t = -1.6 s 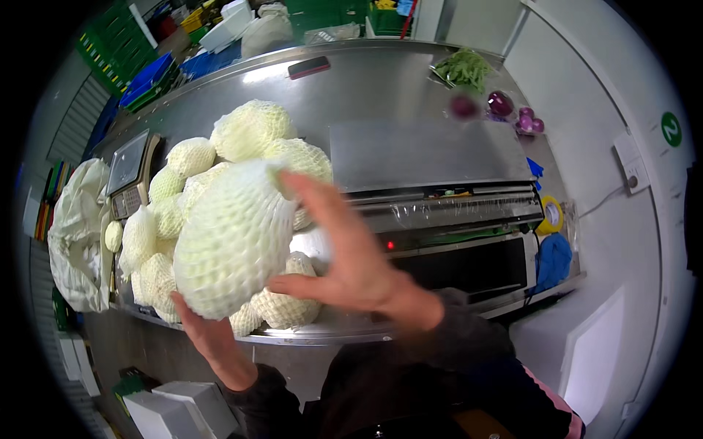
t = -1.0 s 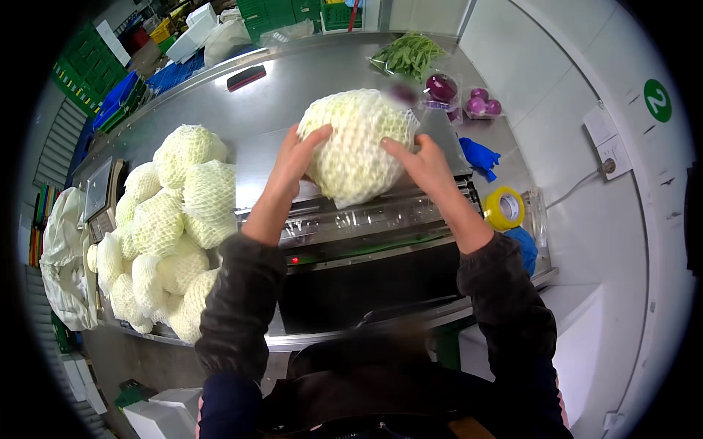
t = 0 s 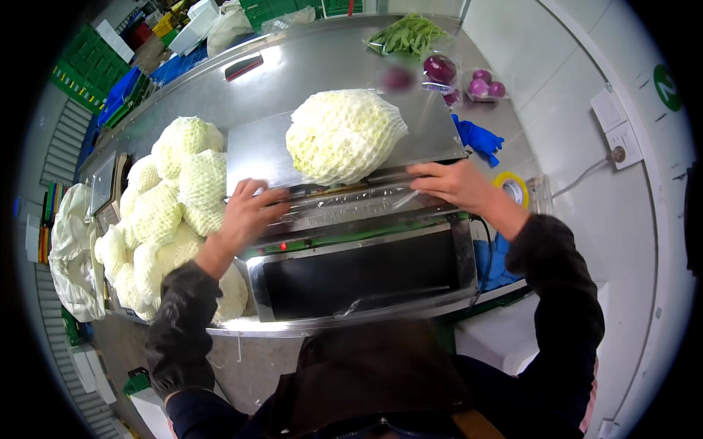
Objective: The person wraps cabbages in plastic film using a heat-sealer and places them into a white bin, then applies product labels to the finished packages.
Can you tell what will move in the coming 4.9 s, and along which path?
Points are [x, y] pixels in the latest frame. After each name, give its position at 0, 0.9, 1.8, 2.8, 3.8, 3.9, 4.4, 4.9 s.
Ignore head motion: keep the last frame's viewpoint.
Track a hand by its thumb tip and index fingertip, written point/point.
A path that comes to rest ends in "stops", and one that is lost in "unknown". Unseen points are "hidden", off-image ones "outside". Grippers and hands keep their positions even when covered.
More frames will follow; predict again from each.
cabbage in white foam net: [344, 136] [342, 211] [337, 304] [338, 395] [536, 329] [533, 325] hidden hidden
left hand: [277, 220]/[286, 206] [281, 228]/[286, 184] [259, 297]/[263, 305] [352, 345]/[358, 341] [489, 376]/[515, 358] [486, 374]/[512, 356] [471, 354]/[487, 317] [200, 328]/[214, 321]
right hand: [433, 191]/[416, 183] [408, 223]/[401, 174] [431, 277]/[420, 297] [323, 353]/[327, 351] [552, 335]/[547, 336] [548, 328]/[543, 331] [594, 311]/[597, 316] [189, 275]/[197, 249]

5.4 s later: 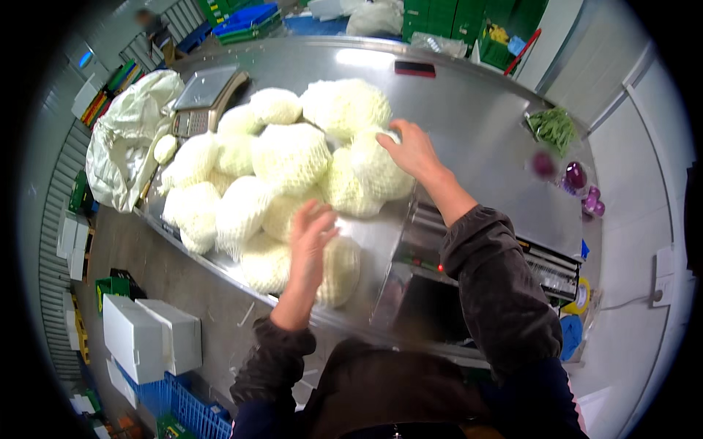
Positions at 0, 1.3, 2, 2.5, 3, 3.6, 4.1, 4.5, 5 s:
cabbage in white foam net: [382, 165] [525, 193] [524, 203] [527, 204] [524, 307] [475, 329] [459, 365] [433, 369] [442, 400]
left hand: [319, 219]/[310, 204] [522, 199]/[491, 166] [453, 245]/[470, 239] [495, 226]/[514, 166] [521, 306]/[495, 269] [418, 330]/[415, 333] [374, 320]/[376, 335] [413, 357]/[414, 356] [481, 389]/[479, 380]
right hand: [373, 141]/[385, 128] [554, 185]/[538, 180] [557, 277]/[554, 265] [549, 246]/[566, 192] [555, 324]/[550, 287] [519, 352]/[510, 357] [530, 363]/[521, 377] [450, 363]/[448, 360] [446, 339]/[442, 323]

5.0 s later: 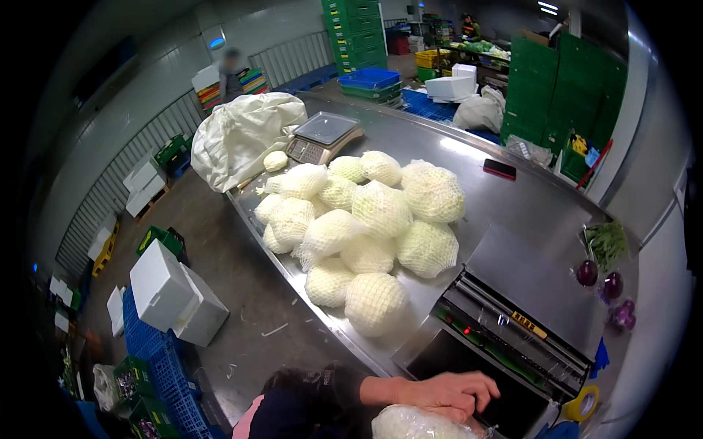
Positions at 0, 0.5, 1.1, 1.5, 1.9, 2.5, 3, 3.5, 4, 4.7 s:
cabbage in white foam net: [423, 425] [437, 428] hidden outside hidden hidden hidden hidden hidden hidden
small pale cabbage in white foam net: [327, 235] [327, 235] [327, 235] [327, 235] [327, 235] [327, 235] [357, 235] [552, 279] [555, 299] [559, 297]
left hand: [461, 420]/[462, 416] [471, 423]/outside outside outside outside [305, 241]/[297, 246] [328, 253]/[319, 239] [520, 299]/[516, 243] [542, 295]/[542, 264] [475, 298]/[482, 300]
right hand: [448, 390]/[450, 381] outside/[503, 403] unknown

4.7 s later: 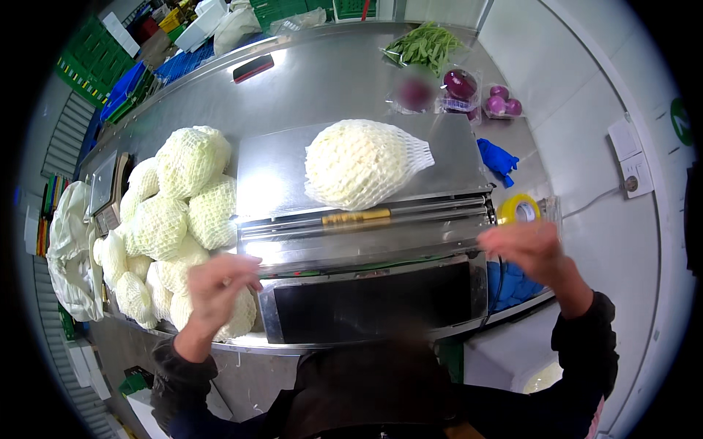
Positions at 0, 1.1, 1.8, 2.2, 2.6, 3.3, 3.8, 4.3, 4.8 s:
small pale cabbage in white foam net: [360, 164] [367, 336] [359, 365] [360, 370] outside [438, 405] [543, 422] [536, 400] hidden
left hand: [247, 263]/[253, 259] [312, 356]/[319, 348] [275, 348]/[282, 366] [342, 351]/[351, 355] [398, 381]/[384, 378] [466, 384]/[468, 405] [486, 415]/[515, 406] [480, 410]/[507, 402] [465, 393]/[485, 363]
right hand: [493, 233]/[486, 229] [427, 353]/[432, 346] [447, 334]/[447, 351] [362, 371]/[358, 368] [354, 401]/[351, 397] [456, 430]/[495, 371] [552, 427]/[541, 432] [534, 399]/[543, 404] [577, 365]/[581, 364]

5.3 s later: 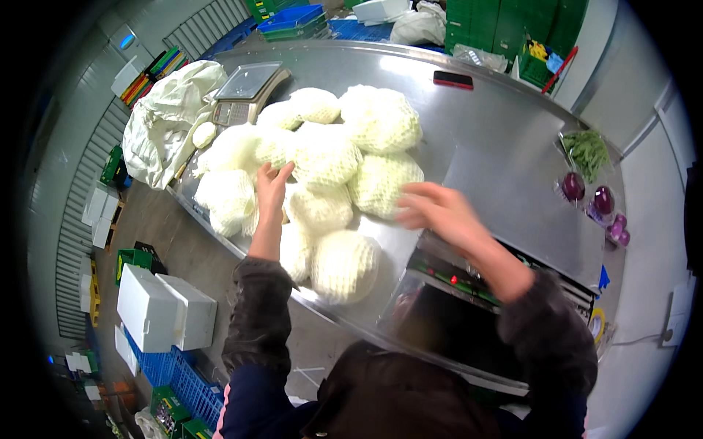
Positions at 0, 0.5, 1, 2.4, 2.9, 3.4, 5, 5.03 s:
cabbage in white foam net: [325, 154] [305, 151] [550, 209] [562, 263] [487, 348] [489, 344] [531, 438] outside
left hand: [290, 164]/[270, 163] [285, 167]/[262, 158] [527, 207]/[509, 171] [526, 290]/[543, 210] [445, 334]/[432, 340] [428, 296]/[429, 307] [520, 427]/[512, 426] [524, 429]/[518, 424]
right hand: [412, 196]/[407, 193] [331, 175]/[366, 155] [577, 223]/[585, 209] [567, 315]/[595, 249] [521, 379]/[512, 373] [545, 368]/[529, 380] outside outside

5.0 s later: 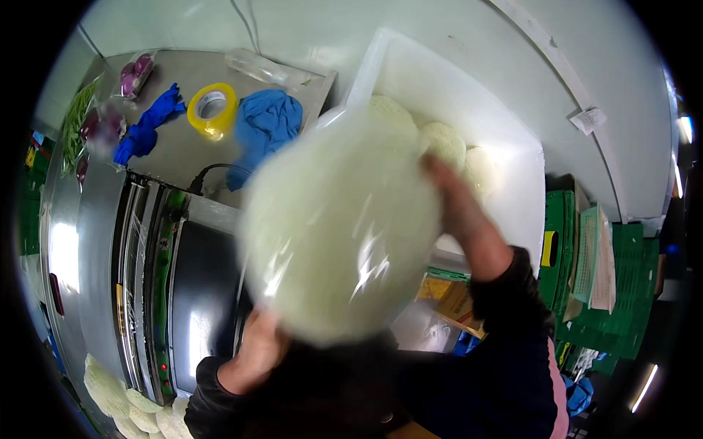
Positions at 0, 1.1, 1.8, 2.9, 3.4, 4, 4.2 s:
cabbage in white foam net: [100, 381] [100, 381] [103, 379] [80, 286] [80, 286] [163, 367] [199, 351]
left hand: [280, 297]/[295, 271] [217, 312]/[189, 274] [109, 396]/[116, 399] [138, 353]/[124, 335] [112, 344]/[65, 329] [156, 405]/[154, 372] [165, 366]/[197, 357]
right hand: [410, 153]/[381, 159] [425, 104]/[429, 105] [102, 371]/[88, 344] [150, 201]/[132, 216] [104, 246]/[57, 226] [165, 349]/[170, 300] [188, 322]/[224, 312]

